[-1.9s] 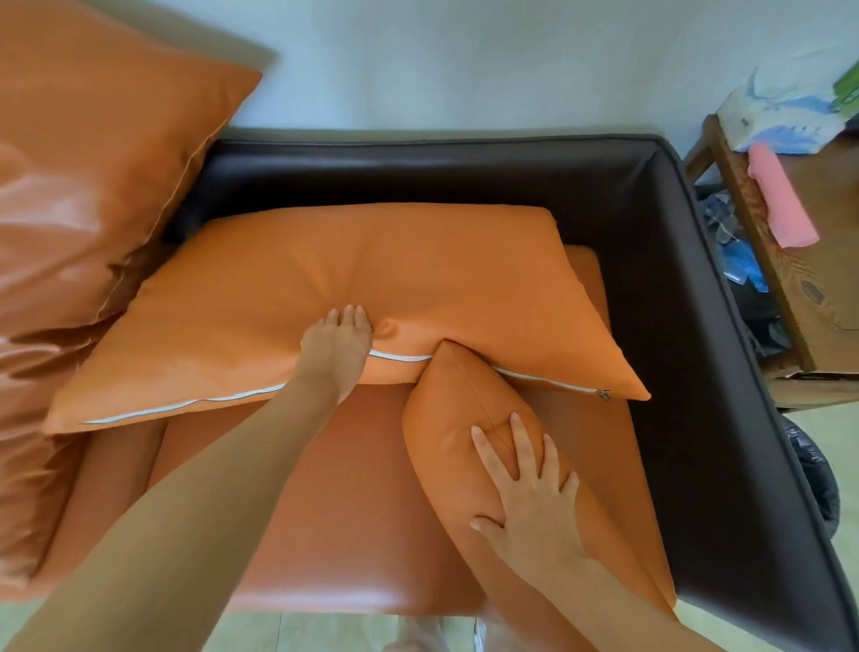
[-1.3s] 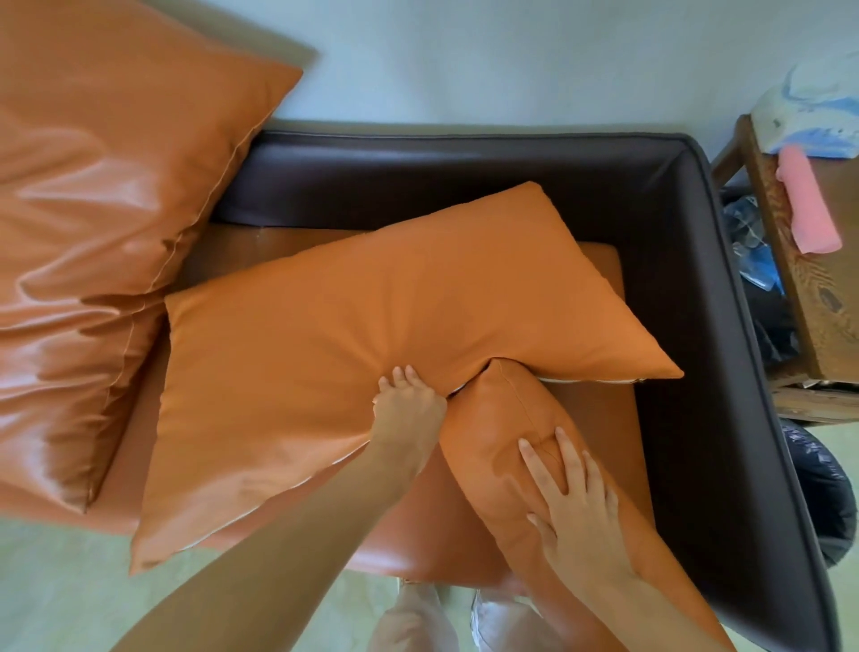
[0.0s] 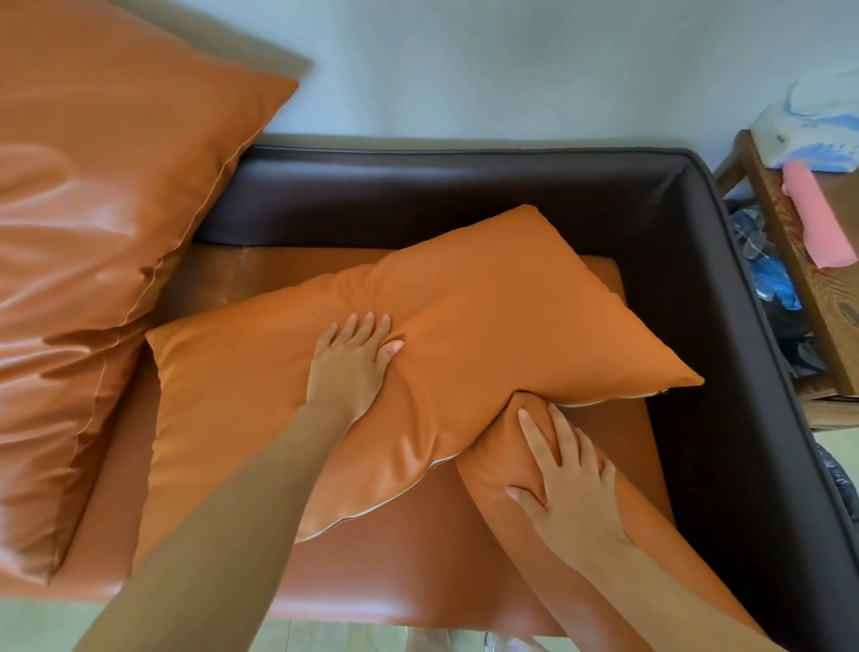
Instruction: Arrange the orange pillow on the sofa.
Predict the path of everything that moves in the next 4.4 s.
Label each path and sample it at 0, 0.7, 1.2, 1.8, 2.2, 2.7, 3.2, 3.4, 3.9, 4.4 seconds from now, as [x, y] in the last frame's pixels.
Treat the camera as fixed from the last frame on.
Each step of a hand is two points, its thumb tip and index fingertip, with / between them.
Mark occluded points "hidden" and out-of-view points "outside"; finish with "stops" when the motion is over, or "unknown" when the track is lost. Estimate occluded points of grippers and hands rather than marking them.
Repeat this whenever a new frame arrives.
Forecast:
large orange pillow: [389, 356] [339, 380] [344, 348] stops
small orange pillow: [597, 538] [587, 536] [629, 561] [700, 548] [734, 501] [733, 489] [717, 454] [724, 458] [720, 480] [732, 492]
left hand: [398, 342]/[386, 309] [351, 386]/[324, 356] [504, 459]/[519, 398] [596, 461]/[665, 418] [674, 381]/[717, 371] [642, 434]/[723, 370] [659, 430]/[689, 344] [675, 454]/[707, 357] [677, 476]/[709, 379] [660, 486]/[703, 399]
right hand: [507, 501]/[528, 411] [485, 441]/[487, 376] [514, 514]/[544, 417] [632, 521]/[690, 452] [653, 459]/[692, 396] [658, 473]/[704, 411] [672, 432]/[678, 377] [672, 448]/[683, 390] [657, 498]/[678, 428] [684, 493]/[696, 445]

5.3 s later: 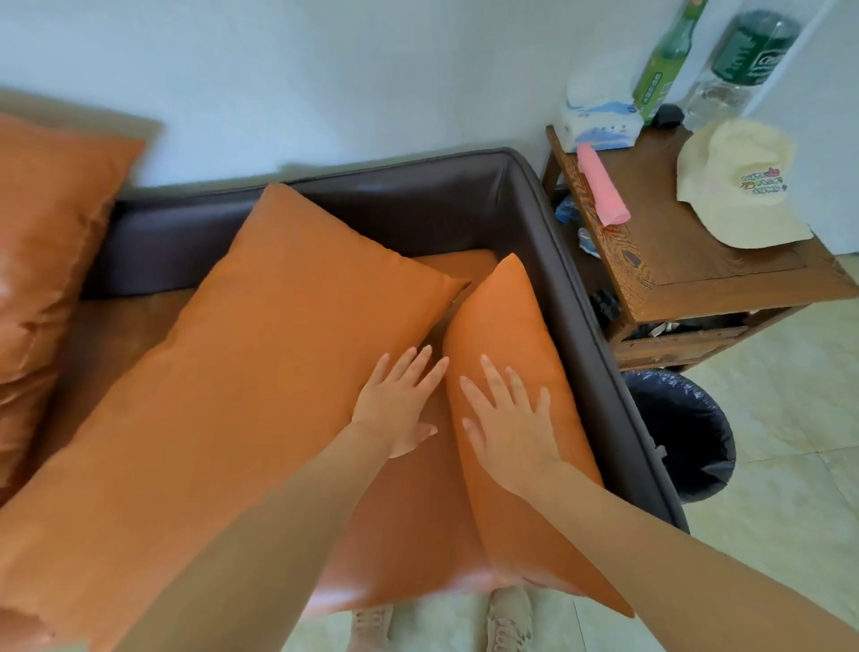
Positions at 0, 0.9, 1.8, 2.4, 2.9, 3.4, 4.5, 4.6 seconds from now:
left hand: [438, 420]/[445, 351] outside outside outside outside outside outside outside
right hand: [467, 421]/[466, 379] [16, 435]/[10, 388] outside outside outside outside outside outside

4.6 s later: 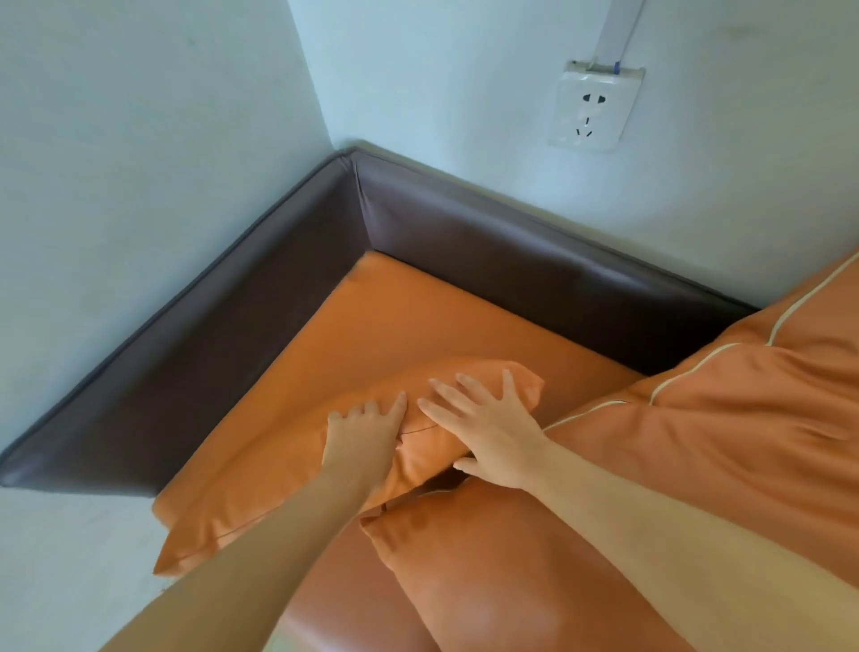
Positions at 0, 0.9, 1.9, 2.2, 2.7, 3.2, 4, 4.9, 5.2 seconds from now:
small orange pillow: [349, 454] [345, 442] [165, 445] [167, 437] [183, 423] [182, 425] [188, 428] [206, 422] [206, 422]
left hand: [400, 430]/[405, 377] [348, 498]/[329, 412] [164, 486]/[142, 433] [174, 486]/[144, 434] [190, 467]/[162, 405] [172, 457]/[171, 416] [195, 470]/[167, 419] [194, 446]/[180, 377] [253, 460]/[233, 374]
right hand: [452, 458]/[420, 392] [408, 466]/[346, 396] [220, 437]/[142, 402] [210, 473]/[150, 417] [214, 437]/[175, 399] [200, 428]/[181, 412] [225, 468]/[168, 397] [232, 445]/[201, 376] [288, 457]/[263, 377]

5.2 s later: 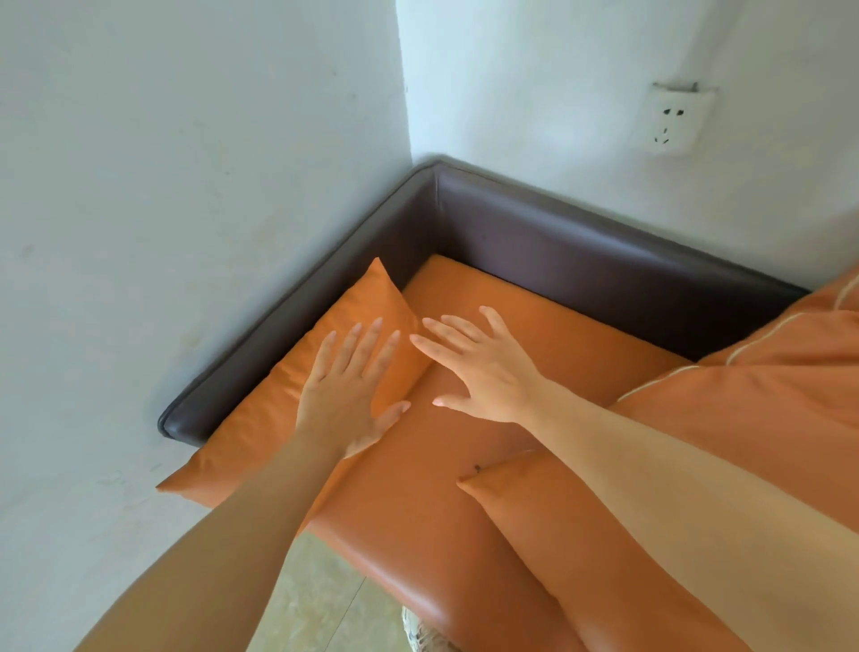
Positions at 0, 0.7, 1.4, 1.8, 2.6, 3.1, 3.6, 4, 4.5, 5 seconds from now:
large glossy orange pillow: [725, 491] [725, 491] [725, 491] [725, 491] [713, 435] [721, 394] [627, 377] [613, 366] [577, 353] [590, 362]
left hand: [407, 398]/[391, 328] [774, 441]/[766, 349] outside outside outside outside [772, 186]/[740, 164] outside [819, 239]/[842, 234] outside/[824, 193]
right hand: [433, 399]/[415, 332] [818, 462]/[824, 384] outside outside outside outside [856, 302]/[809, 261] [786, 314]/outside [805, 354]/outside [842, 372]/[840, 343]

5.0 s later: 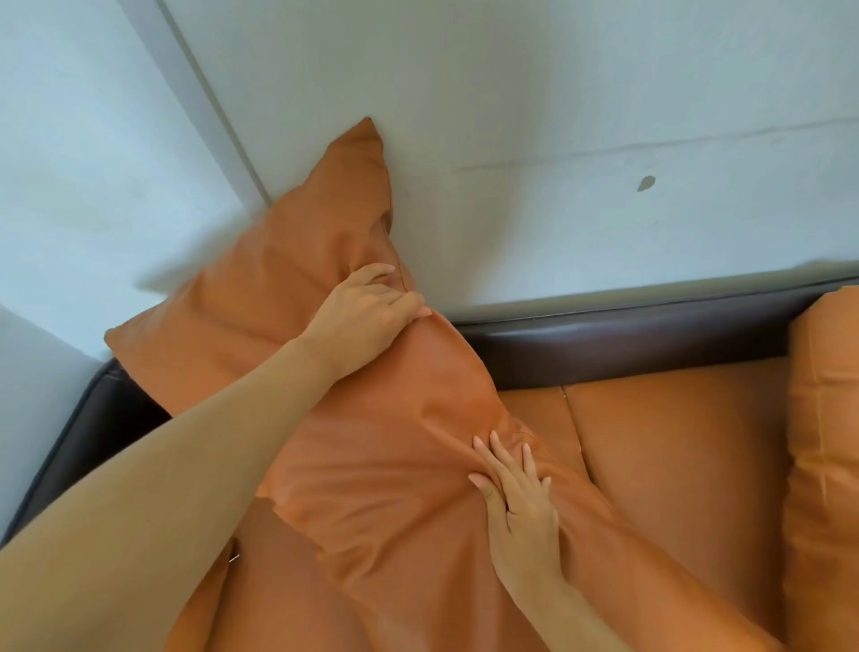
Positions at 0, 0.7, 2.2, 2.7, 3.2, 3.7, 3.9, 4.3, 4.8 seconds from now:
large glossy orange pillow: [396, 450] [494, 410] [500, 431] [474, 434] [448, 436] [421, 439] [408, 430] [400, 432] [393, 432]
left hand: [420, 297]/[403, 302] [348, 413]/[352, 392] [355, 426]/[333, 380] unknown
right hand: [478, 472]/[473, 433] [511, 438]/[488, 412] [528, 378]/[535, 368] unknown

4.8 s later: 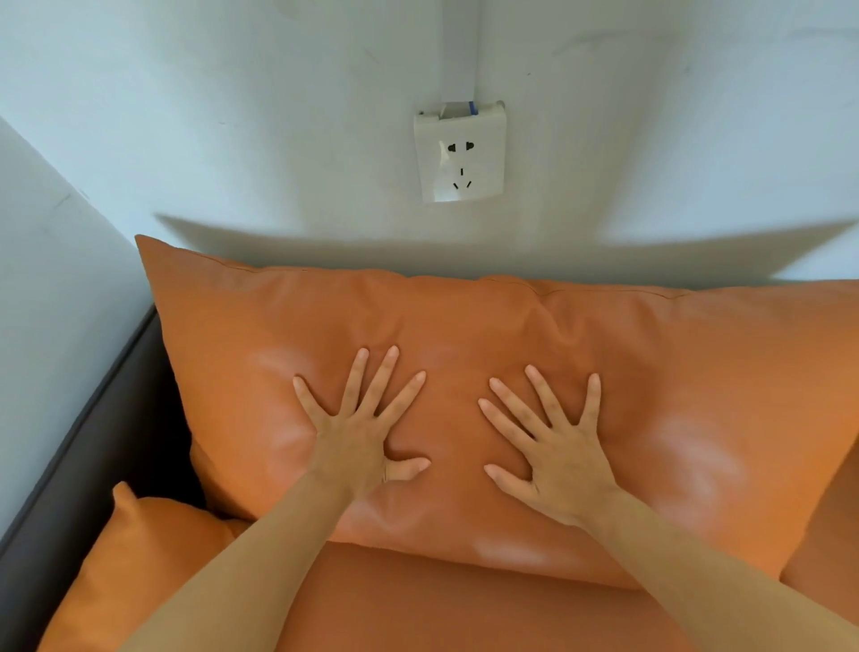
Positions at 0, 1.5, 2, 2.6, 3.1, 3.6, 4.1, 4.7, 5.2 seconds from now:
large glossy orange pillow: [483, 417] [461, 398] stops
left hand: [432, 461]/[415, 371] outside/[738, 529] outside outside outside outside outside outside outside
right hand: [490, 465]/[486, 400] outside outside outside outside outside outside outside outside

